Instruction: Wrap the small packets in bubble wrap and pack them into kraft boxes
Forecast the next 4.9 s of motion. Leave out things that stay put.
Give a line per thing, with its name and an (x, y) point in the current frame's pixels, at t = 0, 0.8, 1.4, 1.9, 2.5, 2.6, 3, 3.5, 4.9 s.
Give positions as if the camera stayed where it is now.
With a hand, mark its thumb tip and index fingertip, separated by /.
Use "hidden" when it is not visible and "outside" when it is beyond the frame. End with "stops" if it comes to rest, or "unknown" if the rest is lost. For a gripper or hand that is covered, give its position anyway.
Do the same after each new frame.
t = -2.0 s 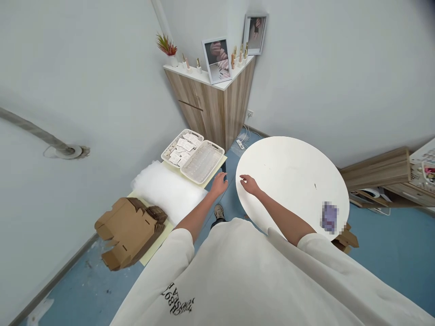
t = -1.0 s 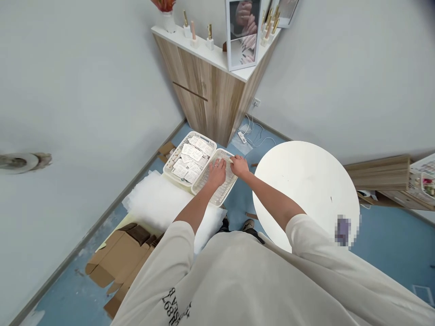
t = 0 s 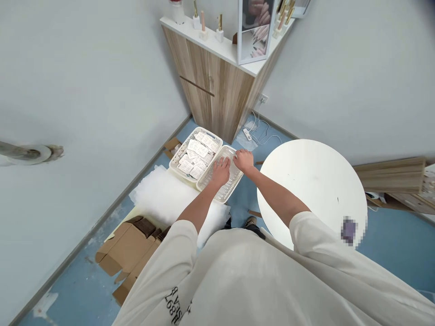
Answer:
small clear plastic hinged case: hidden (290, 191) (308, 215) (303, 216) stops
left hand: (228, 171)/(231, 159) (284, 199)/(288, 192) (302, 223)/(301, 216) (300, 226)/(298, 220) (303, 228)/(303, 219) (303, 227)/(303, 219) (303, 223)/(304, 214) (305, 216)/(304, 213) (306, 216)/(304, 212)
right hand: (236, 157)/(237, 155) (301, 199)/(300, 197) (316, 224)/(314, 222) (317, 225)/(312, 219) (310, 229)/(306, 221) (310, 230)/(306, 222) (312, 228)/(309, 221) (317, 223)/(310, 220) unknown

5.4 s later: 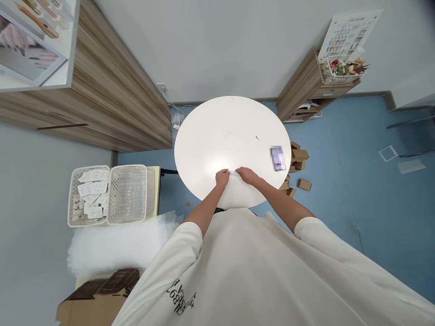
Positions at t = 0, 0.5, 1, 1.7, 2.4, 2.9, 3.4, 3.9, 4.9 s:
left hand: (229, 173)/(229, 170) (230, 173)/(229, 169) (228, 182)/(226, 174) (230, 184)/(229, 176) (224, 183)/(222, 176) (196, 189)/(194, 183) (131, 206)/(132, 199) (95, 201)/(92, 197) (94, 203)/(81, 195)
right hand: (239, 173)/(235, 174) (238, 177)/(234, 175) (240, 171)/(236, 167) (240, 180)/(237, 175) (241, 177)/(238, 171) (213, 178)/(207, 175) (153, 196)/(148, 195) (115, 203)/(111, 201) (116, 201)/(113, 199)

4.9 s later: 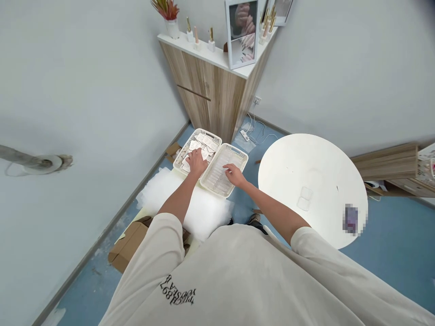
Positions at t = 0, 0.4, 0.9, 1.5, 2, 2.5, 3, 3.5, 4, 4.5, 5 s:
white card of press-on nails: (195, 148) (245, 158) (318, 188) (335, 210) (328, 207) (328, 204) (328, 204) (328, 204) (321, 202) (315, 201) (311, 200)
left hand: (206, 161)/(203, 150) (242, 163)/(240, 148) (301, 189)/(303, 175) (305, 206)/(302, 194) (304, 209)/(300, 199) (303, 201)/(300, 192) (305, 196)/(302, 187) (311, 197)/(310, 190) (304, 203)/(303, 197) (296, 213)/(304, 206) (296, 213)/(305, 206)
right hand: (227, 171)/(222, 168) (247, 168)/(244, 165) (303, 187)/(302, 183) (321, 208)/(320, 204) (313, 207)/(310, 204) (316, 204)/(313, 200) (317, 200)/(315, 195) (327, 197)/(320, 195) (318, 206)/(314, 201) (309, 218)/(308, 205) (308, 218)/(307, 205)

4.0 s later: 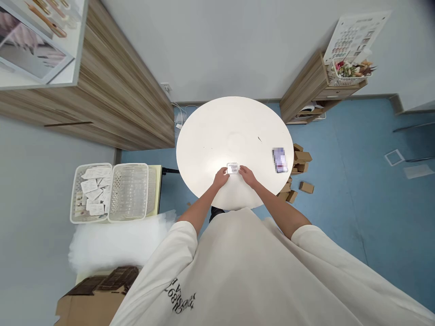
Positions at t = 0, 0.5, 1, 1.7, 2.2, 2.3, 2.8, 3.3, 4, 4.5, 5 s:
small clear plastic hinged case: (232, 168) (232, 169) (232, 169) (219, 166) stops
white card of press-on nails: (233, 168) (233, 169) (233, 168) (218, 166) stops
bubble wrap sheet: hidden hidden hidden hidden hidden hidden hidden hidden hidden (109, 260) (101, 269)
left hand: (228, 175)/(228, 168) (226, 188)/(233, 176) (227, 188)/(234, 176) (215, 185)/(220, 172) (207, 190)/(211, 178) (205, 193)/(209, 180) (199, 222)/(197, 208) (174, 250)/(170, 237) (150, 262)/(151, 249) (135, 274)/(142, 267) (142, 272)/(149, 263)
right hand: (240, 171)/(240, 166) (241, 184)/(237, 173) (240, 185)/(236, 173) (226, 183)/(223, 170) (222, 190)/(223, 175) (224, 192)/(224, 178) (219, 207)/(215, 198) (194, 228)/(191, 219) (166, 241)/(166, 233) (146, 236)/(154, 225) (123, 251)/(127, 249)

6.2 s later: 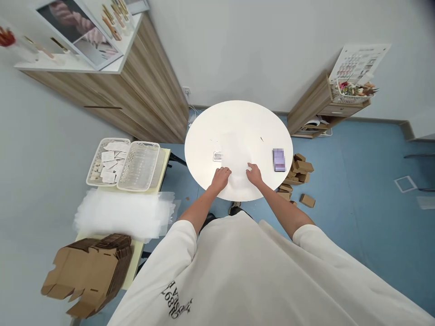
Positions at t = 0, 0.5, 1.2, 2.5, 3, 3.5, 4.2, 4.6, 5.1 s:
small clear plastic hinged case: (217, 157) (217, 157) (217, 157) (242, 161) (239, 168) (238, 167) (238, 167) (238, 167) (239, 172)
white card of press-on nails: (217, 157) (217, 157) (217, 157) (242, 161) (239, 168) (238, 167) hidden hidden hidden
bubble wrap sheet: (236, 158) (240, 156) (235, 156) (241, 150) (241, 150) (239, 153) (237, 152) (237, 152) (239, 155)
left hand: (223, 176)/(231, 175) (229, 179)/(235, 175) (225, 174)/(230, 167) (244, 167)/(240, 159) (238, 174)/(239, 165) (238, 170)/(238, 164) (238, 171)/(242, 169) (238, 174)/(241, 167) (235, 177)/(239, 170)
right hand: (248, 170)/(247, 164) (249, 171)/(249, 163) (239, 181)/(237, 172) (229, 183)/(234, 172) (248, 185)/(246, 177) (249, 177)/(247, 177) (245, 165)/(246, 168) (245, 164)/(245, 165) (243, 176)/(239, 169)

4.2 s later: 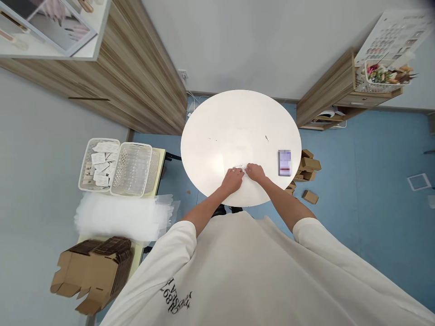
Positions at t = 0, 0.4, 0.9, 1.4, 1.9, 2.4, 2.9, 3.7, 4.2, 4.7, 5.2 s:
small clear plastic hinged case: (239, 171) (239, 170) (240, 176) (234, 179) (238, 169) (237, 170) (235, 178) (239, 170) (241, 168) (239, 168) (237, 168)
bubble wrap sheet: (238, 158) (238, 156) (241, 161) (237, 165) (241, 154) (238, 158) (236, 168) (238, 167) (240, 167) (238, 167) (238, 164)
left hand: (239, 178)/(244, 175) (239, 179)/(243, 171) (235, 183)/(240, 175) (234, 182)/(236, 176) (236, 167)/(234, 168) (232, 176)/(236, 164) (230, 183)/(234, 170) (231, 169)/(234, 166) (233, 172)/(236, 161) (234, 174)/(241, 166) (234, 172)/(238, 163)
right hand: (247, 169)/(247, 171) (247, 167)/(247, 168) (244, 182)/(240, 174) (240, 181)/(238, 177) (242, 169)/(241, 168) (241, 170)/(241, 164) (238, 185)/(238, 172) (244, 174)/(246, 165) (250, 175)/(252, 171) (246, 170)/(251, 170) (245, 172)/(248, 168)

